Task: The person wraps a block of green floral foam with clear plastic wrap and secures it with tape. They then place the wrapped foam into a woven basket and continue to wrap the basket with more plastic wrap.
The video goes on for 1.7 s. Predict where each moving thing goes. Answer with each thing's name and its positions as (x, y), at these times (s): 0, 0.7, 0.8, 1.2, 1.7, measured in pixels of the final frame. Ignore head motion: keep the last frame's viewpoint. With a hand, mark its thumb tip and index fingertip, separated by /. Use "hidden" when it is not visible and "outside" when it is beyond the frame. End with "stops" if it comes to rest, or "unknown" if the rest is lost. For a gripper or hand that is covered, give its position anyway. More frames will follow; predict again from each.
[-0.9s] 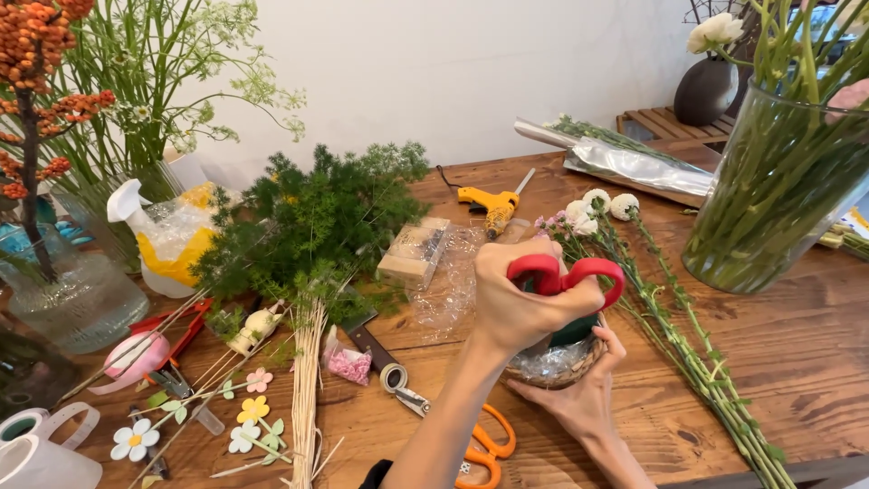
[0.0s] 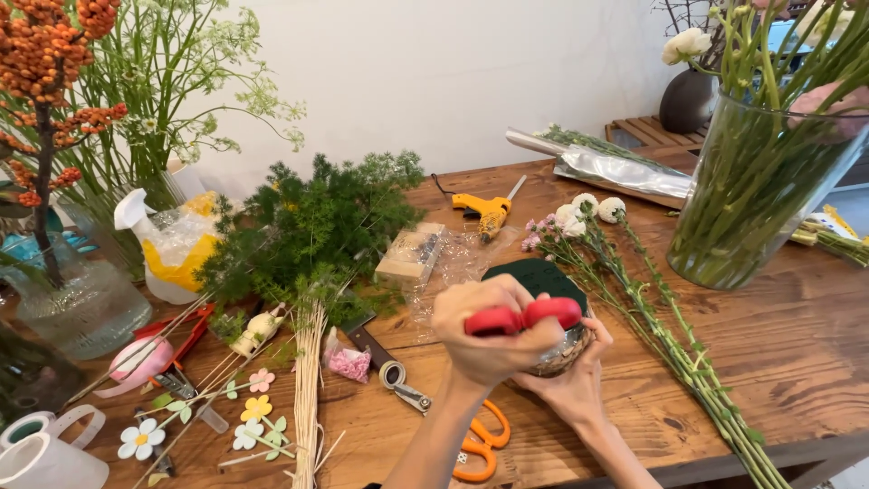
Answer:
red-handled scissors: (523, 322) (527, 294) (528, 296) (519, 285) (510, 276)
left hand: (545, 304)/(526, 329) (544, 289)/(520, 309) (542, 286)/(521, 303) (536, 281)/(518, 302) (531, 268)/(551, 219)

